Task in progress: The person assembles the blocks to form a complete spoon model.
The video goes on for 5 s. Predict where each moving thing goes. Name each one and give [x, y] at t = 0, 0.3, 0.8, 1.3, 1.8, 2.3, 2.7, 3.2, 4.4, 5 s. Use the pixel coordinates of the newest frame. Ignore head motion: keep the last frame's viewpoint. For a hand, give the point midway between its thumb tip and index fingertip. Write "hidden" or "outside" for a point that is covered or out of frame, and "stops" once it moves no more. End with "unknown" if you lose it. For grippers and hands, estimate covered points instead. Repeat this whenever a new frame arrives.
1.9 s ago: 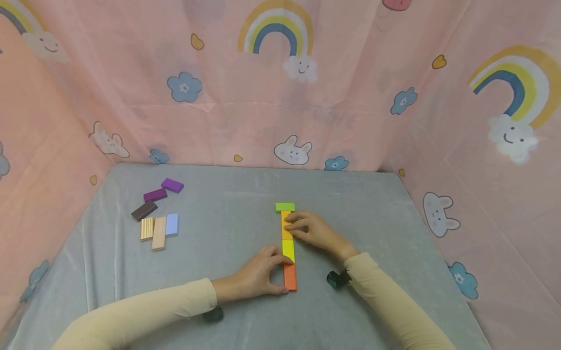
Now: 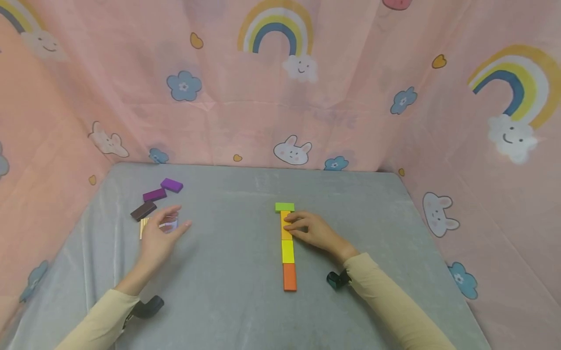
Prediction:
long plain wooden block: [158, 232] [158, 232] [158, 232] [158, 233] [158, 232] [156, 230] [171, 214] [214, 198] [280, 196] [284, 198]
left hand: [197, 213] [172, 226] [168, 241] [168, 242] [167, 243] [163, 238] [176, 222] [214, 205] [279, 194] [283, 197]

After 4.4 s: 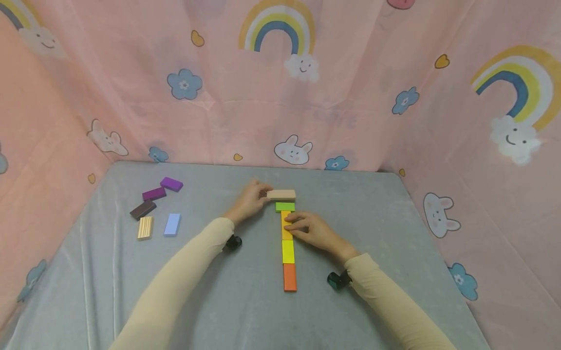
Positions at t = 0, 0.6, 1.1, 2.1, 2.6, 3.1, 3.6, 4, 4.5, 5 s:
left hand: [280, 194] [283, 196] [283, 197] [273, 197] [206, 198] [165, 213] [156, 227] [154, 228] [154, 228] [156, 223]

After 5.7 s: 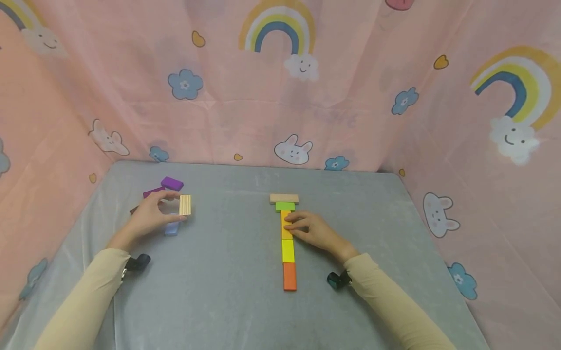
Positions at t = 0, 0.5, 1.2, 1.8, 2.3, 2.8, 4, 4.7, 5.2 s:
striped wooden block: [185, 205] [218, 196] [255, 186] [266, 183] [268, 184] stops
left hand: [193, 206] [225, 197] [261, 188] [272, 185] [275, 186] [275, 187] [259, 182] [203, 191] [166, 198]

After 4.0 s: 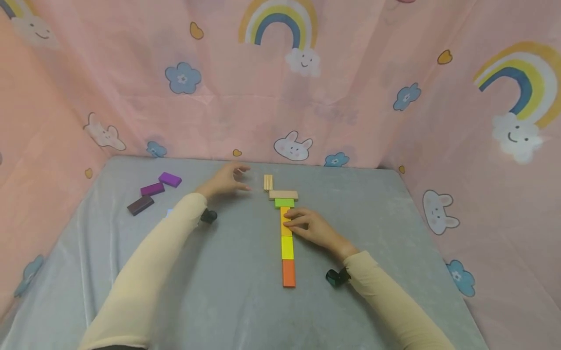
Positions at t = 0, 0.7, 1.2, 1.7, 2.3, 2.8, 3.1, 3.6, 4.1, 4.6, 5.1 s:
dark brown block: [140, 205] [140, 205] [140, 205] [140, 205] [141, 205] [140, 205] [141, 201] [166, 183] [208, 172] [241, 174] [268, 180]
left hand: [259, 178] [201, 187] [164, 194] [148, 205] [149, 207] [147, 207] [148, 201] [172, 186] [213, 173] [246, 174] [272, 179]

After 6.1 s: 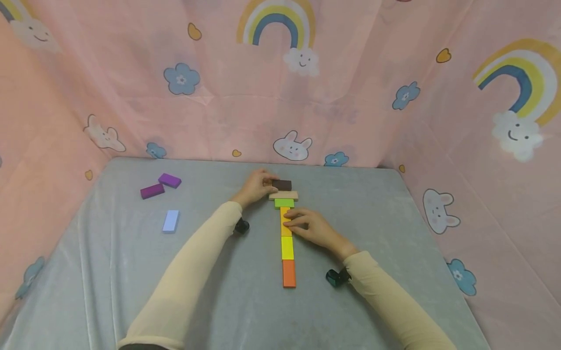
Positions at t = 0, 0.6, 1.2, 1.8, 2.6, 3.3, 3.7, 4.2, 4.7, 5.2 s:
left hand: [287, 184] [288, 185] [288, 185] [287, 186] [277, 178] [207, 169] [172, 175] [161, 186] [160, 191] [159, 191]

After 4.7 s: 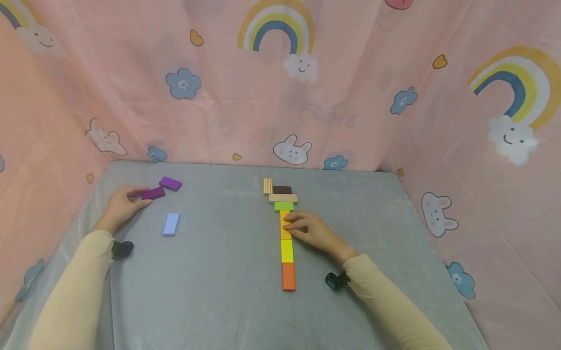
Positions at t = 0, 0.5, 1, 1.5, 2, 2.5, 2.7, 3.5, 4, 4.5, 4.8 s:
dark plum purple block: [153, 193] [152, 193] [152, 192] [170, 176] [199, 172] [224, 174] [234, 175] [269, 175] [279, 177] stops
left hand: [160, 194] [159, 194] [160, 192] [176, 178] [206, 175] [231, 175] [240, 175] [275, 175] [283, 179] stops

